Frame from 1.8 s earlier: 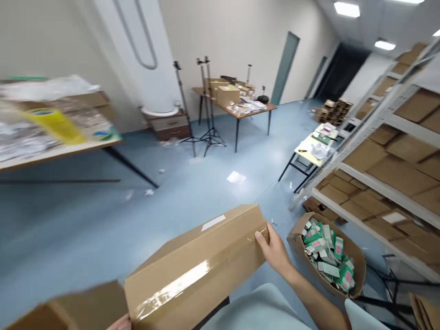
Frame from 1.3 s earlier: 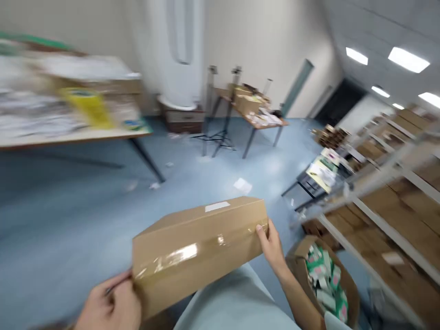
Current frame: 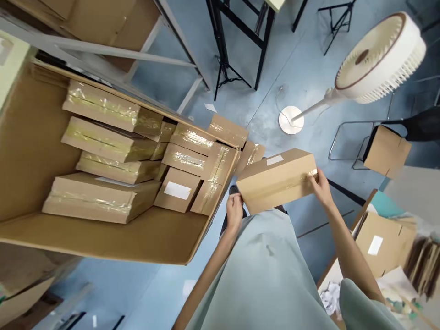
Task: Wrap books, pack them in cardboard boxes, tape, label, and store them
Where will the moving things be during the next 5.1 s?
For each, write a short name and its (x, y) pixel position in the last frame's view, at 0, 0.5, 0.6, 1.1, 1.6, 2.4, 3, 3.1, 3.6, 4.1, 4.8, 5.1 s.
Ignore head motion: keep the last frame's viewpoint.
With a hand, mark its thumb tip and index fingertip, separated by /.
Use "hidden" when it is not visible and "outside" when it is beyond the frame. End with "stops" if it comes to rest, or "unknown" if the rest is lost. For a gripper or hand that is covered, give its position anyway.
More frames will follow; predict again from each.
taped cardboard box with white label: (276, 181) (248, 158) (248, 157) (250, 161) (250, 161) hidden hidden hidden hidden hidden hidden hidden
right hand: (308, 175)/(308, 167) (257, 143)/(256, 137) (255, 143)/(255, 138) (256, 153)/(258, 150) (200, 275)/(207, 259) outside unknown

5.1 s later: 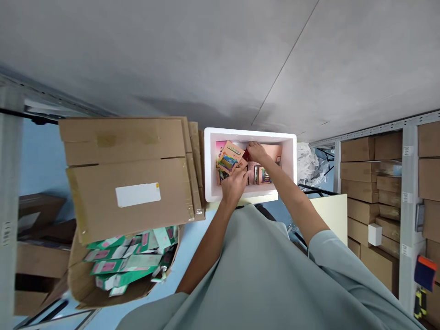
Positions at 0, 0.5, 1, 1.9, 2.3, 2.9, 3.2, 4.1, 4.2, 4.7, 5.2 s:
red paperback book: (247, 155) (275, 154) (332, 203) (359, 256) (386, 274) (403, 276) (419, 290) outside outside outside (439, 280)
tan book with colorful cover picture: (230, 157) (225, 161) (254, 179) hidden hidden hidden hidden hidden hidden hidden hidden
left hand: (248, 171)/(247, 176) (238, 169)/(238, 168) (314, 202)/(307, 188) (377, 270)/(388, 260) (392, 279)/(373, 265) (399, 287)/(393, 278) (429, 289)/(416, 267) (434, 316)/(438, 312) outside outside outside/(434, 283)
right hand: (243, 148)/(248, 151) (280, 158)/(280, 158) (354, 221)/(349, 218) (363, 271)/(362, 264) (403, 299)/(389, 284) (412, 282)/(403, 275) outside/(433, 302) outside outside outside outside

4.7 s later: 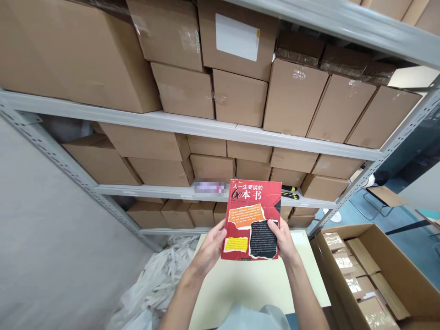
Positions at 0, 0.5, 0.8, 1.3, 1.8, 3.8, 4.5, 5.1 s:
red paperback book: (252, 219) (241, 212) (251, 215) (249, 221) (255, 212) (284, 234) (243, 257) (210, 263)
left hand: (229, 228)/(234, 220) (242, 224)/(241, 221) (247, 242)/(245, 221) (233, 227)/(237, 220) (253, 238)/(256, 228) (307, 256)/(307, 247) (216, 253)/(225, 245) (217, 283)/(219, 266)
right hand: (268, 220)/(262, 215) (248, 222)/(252, 207) (251, 217)/(251, 217) (261, 215)/(258, 212) (247, 220)/(249, 218) (283, 239)/(263, 235) (261, 252)/(266, 241) (214, 255)/(218, 263)

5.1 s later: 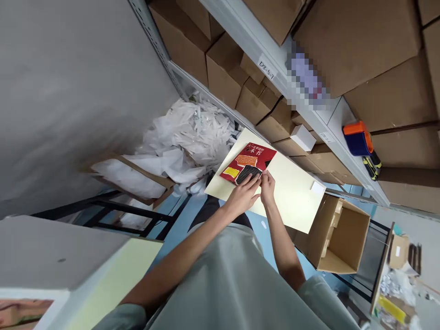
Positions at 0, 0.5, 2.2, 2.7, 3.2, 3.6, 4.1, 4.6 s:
red paperback book: (248, 165) (250, 155) stops
translucent white wrapping sheet: hidden hidden (162, 169) (162, 167) (172, 173) (165, 174) (123, 173) (253, 173)
left hand: (257, 193)/(262, 180) (246, 180)/(252, 174) (149, 175)/(143, 172) (150, 175)/(148, 174) (164, 179)/(161, 171) (144, 175)/(136, 173) (122, 175)/(113, 176) (244, 183)/(233, 175)

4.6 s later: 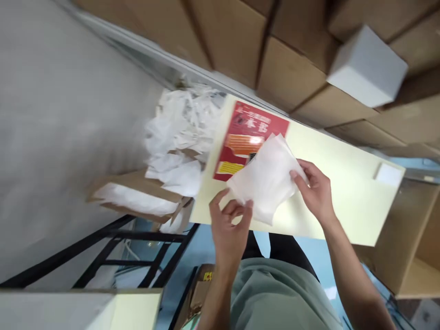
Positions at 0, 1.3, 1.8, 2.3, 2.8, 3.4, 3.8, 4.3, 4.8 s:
red paperback book: (249, 139) (249, 139) (249, 139) (249, 139) (249, 139) (249, 139) (249, 139) (252, 147) (317, 167)
translucent white wrapping sheet: (267, 179) (282, 174) (286, 180) (290, 184) (296, 179) (301, 182) (307, 189) (318, 191) (318, 191)
left hand: (251, 202)/(229, 189) (313, 203)/(301, 199) (301, 201)/(291, 200) (288, 208)/(281, 198) (299, 172)/(294, 177) (326, 189)/(322, 174) (310, 187)/(311, 167) (233, 148)/(227, 150) (317, 196)/(305, 196)
right hand: (292, 172)/(290, 163) (313, 203)/(308, 197) (339, 203)/(334, 206) (344, 215)/(341, 216) (362, 192)/(357, 203) (327, 191)/(331, 175) (326, 189)/(336, 176) (271, 164)/(276, 149) (335, 190)/(320, 180)

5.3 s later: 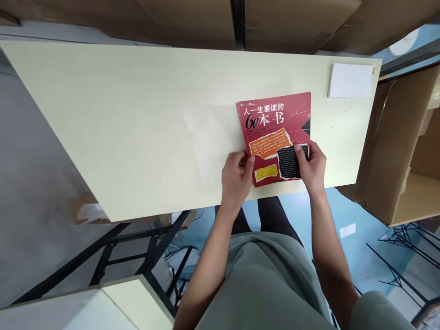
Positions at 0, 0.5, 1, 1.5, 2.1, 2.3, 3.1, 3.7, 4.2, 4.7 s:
red paperback book: (276, 139) (276, 137) (275, 137) (270, 138) (252, 144) (178, 136) (111, 101) (7, 92) (53, 120) (53, 120)
translucent white wrapping sheet: (223, 142) (221, 144) (263, 124) (264, 134) (242, 144) (157, 138) (92, 100) outside (37, 132) (37, 132)
left hand: (254, 156)/(253, 154) (204, 151)/(200, 155) (276, 147)/(274, 140) (266, 153)/(263, 136) (229, 146)/(220, 149) (120, 145)/(122, 145) (45, 102)/(36, 95) outside outside outside
right hand: (298, 143)/(297, 143) (297, 141)/(297, 142) (301, 138)/(298, 143) (282, 140)/(296, 140) (265, 145)/(274, 139) (179, 154)/(209, 133) (100, 118)/(123, 85) (3, 112)/(17, 57) outside outside

